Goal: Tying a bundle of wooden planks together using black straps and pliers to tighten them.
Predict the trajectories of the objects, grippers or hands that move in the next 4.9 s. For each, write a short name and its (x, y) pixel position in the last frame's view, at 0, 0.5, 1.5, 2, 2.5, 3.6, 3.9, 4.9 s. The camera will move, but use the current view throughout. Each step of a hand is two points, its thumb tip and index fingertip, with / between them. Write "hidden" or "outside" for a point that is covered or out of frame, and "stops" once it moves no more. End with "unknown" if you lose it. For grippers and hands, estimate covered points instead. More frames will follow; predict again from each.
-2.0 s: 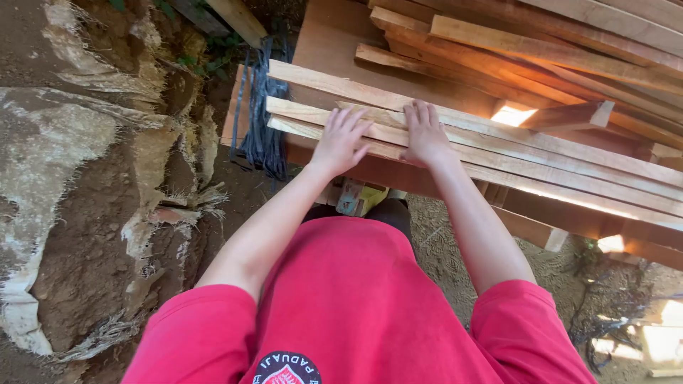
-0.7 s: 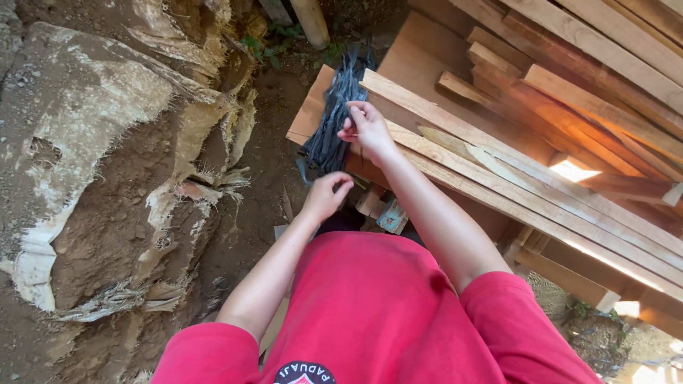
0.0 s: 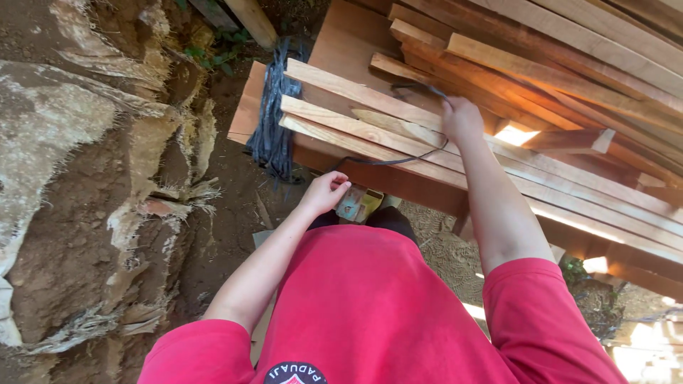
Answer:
black strap: (411, 159) (473, 175) (444, 178) (453, 182) (452, 182) (489, 171) (492, 167) (491, 175)
left hand: (347, 186)/(347, 180) (419, 189)/(414, 190) (428, 185)/(425, 177) (425, 187)/(424, 179) (422, 186)/(422, 178) (482, 195)/(470, 180) (474, 179)/(473, 178) (461, 192)/(470, 189)
right hand: (444, 104)/(442, 104) (479, 122)/(485, 121) (448, 120)/(452, 121) (457, 122)/(457, 122) (447, 121)/(445, 126) (520, 153)/(511, 144) (514, 144)/(511, 136) (522, 153)/(515, 146)

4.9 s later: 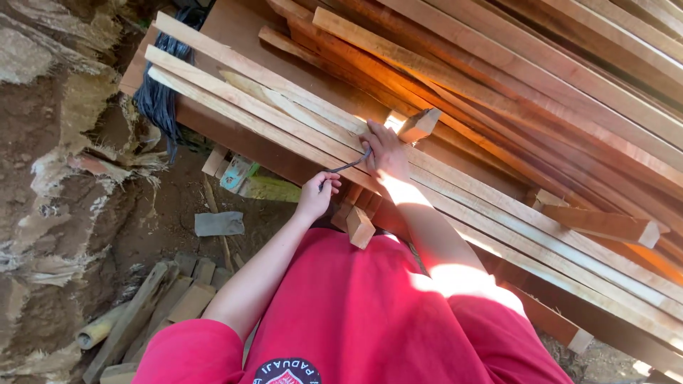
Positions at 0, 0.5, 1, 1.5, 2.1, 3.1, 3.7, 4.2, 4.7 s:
black strap: (348, 165) (352, 161) (350, 159) (369, 144) (354, 123) (341, 138) (346, 142) (350, 134) (353, 124)
left hand: (328, 181)/(339, 180) (333, 177)/(344, 181) (331, 177)/(341, 180) (341, 174)/(345, 187) (358, 130)/(361, 119) (336, 120)/(346, 112) (352, 117)/(361, 117) (347, 162)/(344, 157) (352, 142)/(352, 145)
right hand: (363, 143)/(361, 137) (364, 141)/(364, 133) (363, 141)/(363, 134) (363, 117)/(356, 121) (354, 88)/(344, 102) (370, 113)/(364, 122) (353, 146)/(354, 147) (354, 141)/(351, 141) (372, 118)/(365, 127)

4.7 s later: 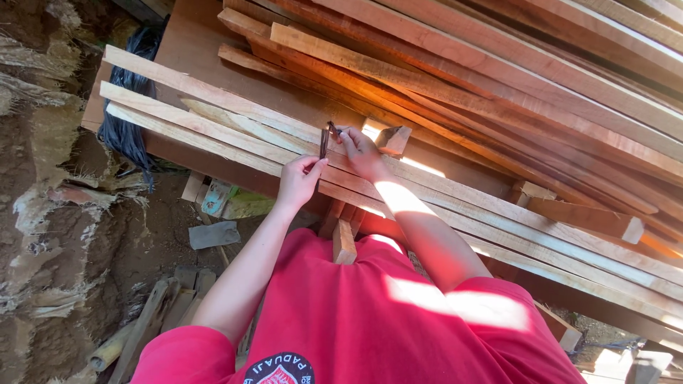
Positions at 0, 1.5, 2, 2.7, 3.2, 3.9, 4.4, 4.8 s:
black strap: (324, 144) (329, 132) (335, 127) (333, 142) (336, 140) (332, 143) (331, 147) (331, 149)
left hand: (325, 163)/(325, 166) (339, 139)/(336, 139) (345, 130)/(338, 137) (322, 140)/(318, 137) (329, 139)/(338, 141) (337, 140)/(336, 139) (339, 144)/(336, 141) (346, 145)/(342, 143)
right hand: (343, 136)/(337, 145) (340, 141)/(335, 137) (340, 145)/(338, 149) (339, 138)/(340, 151) (341, 134)/(340, 143) (342, 141)/(347, 133) (343, 147)/(342, 145) (339, 156)/(345, 153)

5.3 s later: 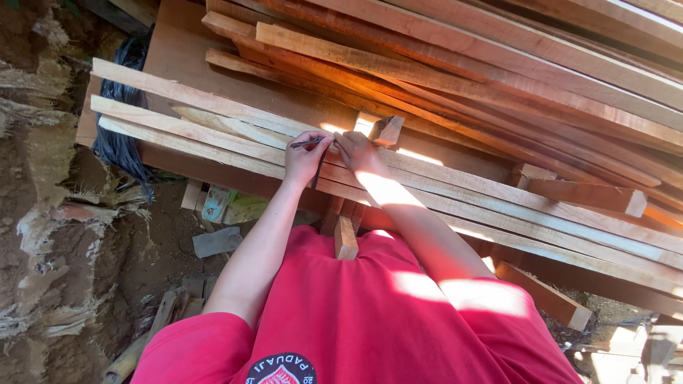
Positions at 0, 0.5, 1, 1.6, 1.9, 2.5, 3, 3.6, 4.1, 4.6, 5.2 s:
black strap: (321, 147) (328, 145) (325, 127) (328, 152) (326, 139) (331, 146) (337, 147) stops
left hand: (334, 139)/(330, 137) (331, 134)/(330, 144) (333, 126)/(331, 132) (331, 154)/(333, 157) (321, 126)/(329, 143) (335, 152)/(336, 161) (343, 162)/(339, 163) stops
right hand: (336, 147)/(339, 146) (336, 143)/(338, 152) (337, 128)/(338, 138) (336, 122)/(338, 131) (336, 124)/(341, 132) (332, 118)/(340, 127) (342, 140)/(349, 131) (333, 131)/(336, 133) (337, 133)/(338, 133) (350, 129)/(351, 135) (340, 137)/(341, 146)

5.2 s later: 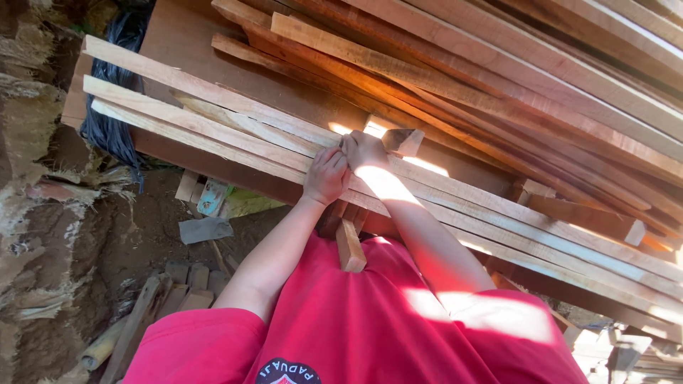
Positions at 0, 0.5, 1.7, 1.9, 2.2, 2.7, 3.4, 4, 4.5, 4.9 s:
black strap: (344, 147) (342, 146) (341, 119) (338, 145) (334, 143) (330, 152) (332, 141) (330, 133) (337, 137) (336, 128)
left hand: (350, 164)/(344, 165) (349, 164)/(344, 163) (348, 123)/(351, 148) (348, 150)/(347, 165) (341, 148)/(341, 165) (338, 103)/(341, 125) (342, 146)/(335, 167) (336, 139)/(340, 153) stops
right hand: (346, 140)/(347, 149) (347, 132)/(344, 149) (343, 113)/(348, 125) (344, 108)/(341, 117) (335, 132)/(342, 125) (337, 115)/(342, 126) (332, 115)/(332, 125) (338, 109)/(334, 121) (339, 112)/(340, 123) (336, 133)/(351, 120)

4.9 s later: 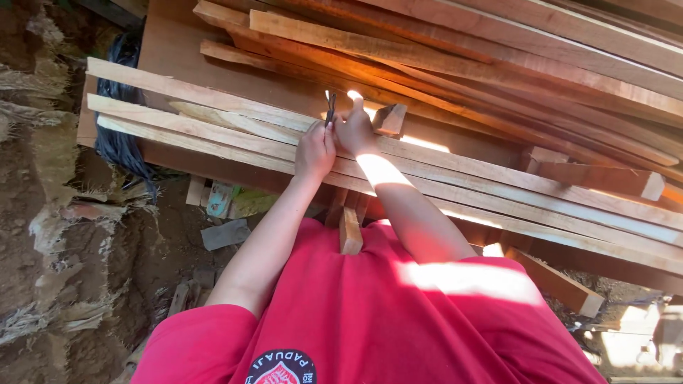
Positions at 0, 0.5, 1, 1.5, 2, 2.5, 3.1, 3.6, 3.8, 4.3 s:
black strap: (330, 113) (329, 115) (329, 120) (328, 131) (329, 139) (330, 133) (330, 127) stops
left hand: (332, 124)/(332, 133) (328, 126)/(335, 128) (320, 129)/(331, 138) (316, 107)/(326, 132) (332, 82)/(340, 102) (340, 82)/(337, 85) (312, 81)/(325, 98) (322, 78)/(329, 93) (330, 75)/(339, 90) (318, 119)/(319, 115)
right hand: (333, 118)/(346, 105) (333, 124)/(329, 125) (332, 116)/(331, 117) (331, 112)/(338, 112) (333, 104)/(342, 112) (333, 109)/(339, 113) (327, 104)/(326, 111) (330, 113)/(327, 115) (325, 117)/(325, 114) (327, 108)/(325, 114)

